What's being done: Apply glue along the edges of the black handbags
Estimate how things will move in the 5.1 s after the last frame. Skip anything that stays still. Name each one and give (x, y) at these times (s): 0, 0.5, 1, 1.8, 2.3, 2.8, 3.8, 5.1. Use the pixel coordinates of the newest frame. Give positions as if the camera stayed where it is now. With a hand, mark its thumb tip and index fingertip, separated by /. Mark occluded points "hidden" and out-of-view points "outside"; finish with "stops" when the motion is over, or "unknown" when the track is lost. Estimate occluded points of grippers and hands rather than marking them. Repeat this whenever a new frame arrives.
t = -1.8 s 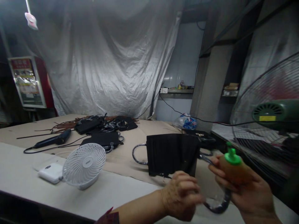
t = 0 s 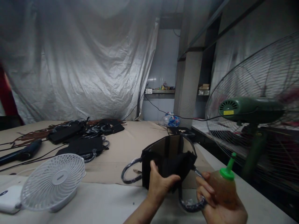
black handbag with plastic-wrapped handles: (167, 162) (165, 161) (170, 165) (190, 193) (192, 200) (159, 205) hidden outside
glue bottle with green nozzle: (224, 189) (204, 218) (212, 211) (230, 192) (208, 180) (273, 202) outside (233, 215)
left hand: (173, 172)/(161, 164) (153, 158)/(151, 155) (149, 142)/(148, 140) (175, 171)/(176, 166) (187, 178)/(186, 170) (171, 158)/(167, 160) unknown
right hand: (225, 190)/(217, 177) (208, 204)/(195, 198) unknown

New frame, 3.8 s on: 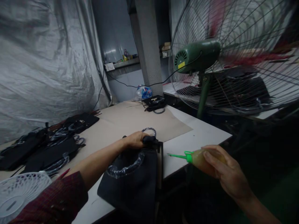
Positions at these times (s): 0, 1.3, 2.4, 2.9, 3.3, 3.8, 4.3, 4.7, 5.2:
glue bottle with green nozzle: (206, 161) (186, 148) (186, 149) (188, 156) (189, 151) (187, 150) (191, 162) (191, 165) (191, 169)
right hand: (203, 152)/(202, 150) (183, 145)/(185, 146) (182, 147)/(186, 148) (184, 153)/(186, 153) (185, 149)/(187, 149) (185, 149)/(187, 147) (187, 159)/(188, 158) (188, 165)/(188, 164) (190, 171)/(188, 169)

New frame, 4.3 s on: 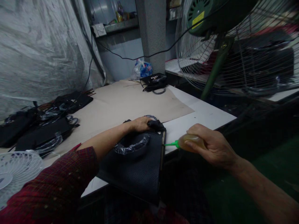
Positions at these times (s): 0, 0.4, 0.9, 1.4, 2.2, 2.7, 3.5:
glue bottle with green nozzle: (190, 143) (190, 147) (190, 151) (191, 163) (193, 174) (194, 175) (196, 168)
right hand: (187, 141)/(187, 139) (187, 147)/(187, 145) (188, 153)/(187, 150) (188, 161)/(186, 158) (191, 171)/(187, 163) (191, 174)/(187, 168) (190, 163)/(191, 164)

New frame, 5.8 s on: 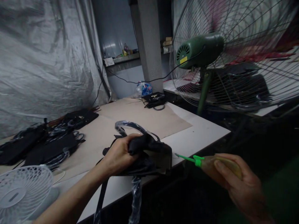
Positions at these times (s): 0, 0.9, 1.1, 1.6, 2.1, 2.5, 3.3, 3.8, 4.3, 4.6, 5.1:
black handbag with plastic-wrapped handles: (143, 156) (145, 156) (145, 155) (145, 156) (145, 160) (145, 164) (143, 168) (142, 169) stops
glue bottle with green nozzle: (220, 169) (192, 151) (192, 148) (193, 157) (195, 163) (194, 161) (197, 169) (197, 171) (198, 175) (198, 173) (199, 179)
left hand: (139, 151)/(143, 140) (144, 147)/(148, 143) (143, 146)/(148, 143) (143, 148)/(149, 145) (142, 152)/(148, 146) (143, 158)/(143, 163) (140, 169)/(142, 160) (138, 172)/(139, 159) (140, 179)/(142, 169) (140, 180)/(142, 171) (137, 179)/(139, 173)
right hand: (215, 161)/(214, 157) (190, 147)/(192, 147) (189, 144)/(191, 145) (189, 153)/(190, 154) (190, 157)/(191, 158) (192, 159)/(193, 159) (194, 166)/(194, 164) (195, 167)/(195, 165) (194, 171)/(193, 167) (194, 167)/(195, 166) (193, 170)/(193, 171)

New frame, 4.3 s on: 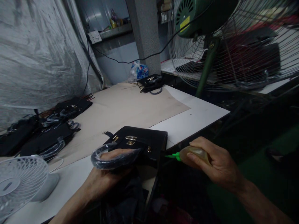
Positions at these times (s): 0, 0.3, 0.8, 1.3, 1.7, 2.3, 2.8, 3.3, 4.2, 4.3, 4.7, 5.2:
black handbag with plastic-wrapped handles: (137, 154) (137, 155) (136, 156) (137, 157) (137, 155) (139, 155) (139, 155) (138, 156) (137, 159) stops
glue bottle with green nozzle: (193, 156) (192, 154) (194, 160) (198, 157) (191, 161) (193, 166) (190, 162) (197, 167) (208, 171) (201, 170) (197, 178) (194, 178)
left hand: (133, 164)/(136, 154) (133, 165)/(136, 155) (130, 163)/(133, 158) (128, 165)/(131, 158) (131, 159)/(135, 155) (135, 156)/(137, 153) (135, 156)/(138, 152) (136, 155)/(139, 152) (134, 158)/(139, 156) (135, 158)/(139, 154) (135, 160)/(141, 155) (135, 161)/(140, 157)
right hand: (189, 152)/(188, 149) (189, 149)/(190, 148) (188, 152)/(188, 152) (192, 149)/(192, 149) (187, 155)/(187, 154) (189, 159)/(188, 158) (188, 160)/(187, 156) (195, 162)/(194, 155) (201, 162)/(200, 154) (197, 163)/(196, 155) (191, 170)/(190, 165) (193, 174)/(191, 169)

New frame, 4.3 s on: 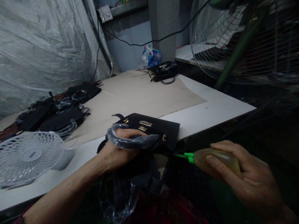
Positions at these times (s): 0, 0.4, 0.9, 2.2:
glue bottle with green nozzle: (216, 164) (210, 171) (208, 171) (215, 199)
left hand: (145, 144)/(149, 142) (146, 146)/(150, 143) (145, 147)/(150, 144) (142, 153)/(148, 147)
right hand: (213, 157)/(212, 149) (205, 163)/(203, 158) (206, 167)/(205, 161) (206, 189)/(201, 176)

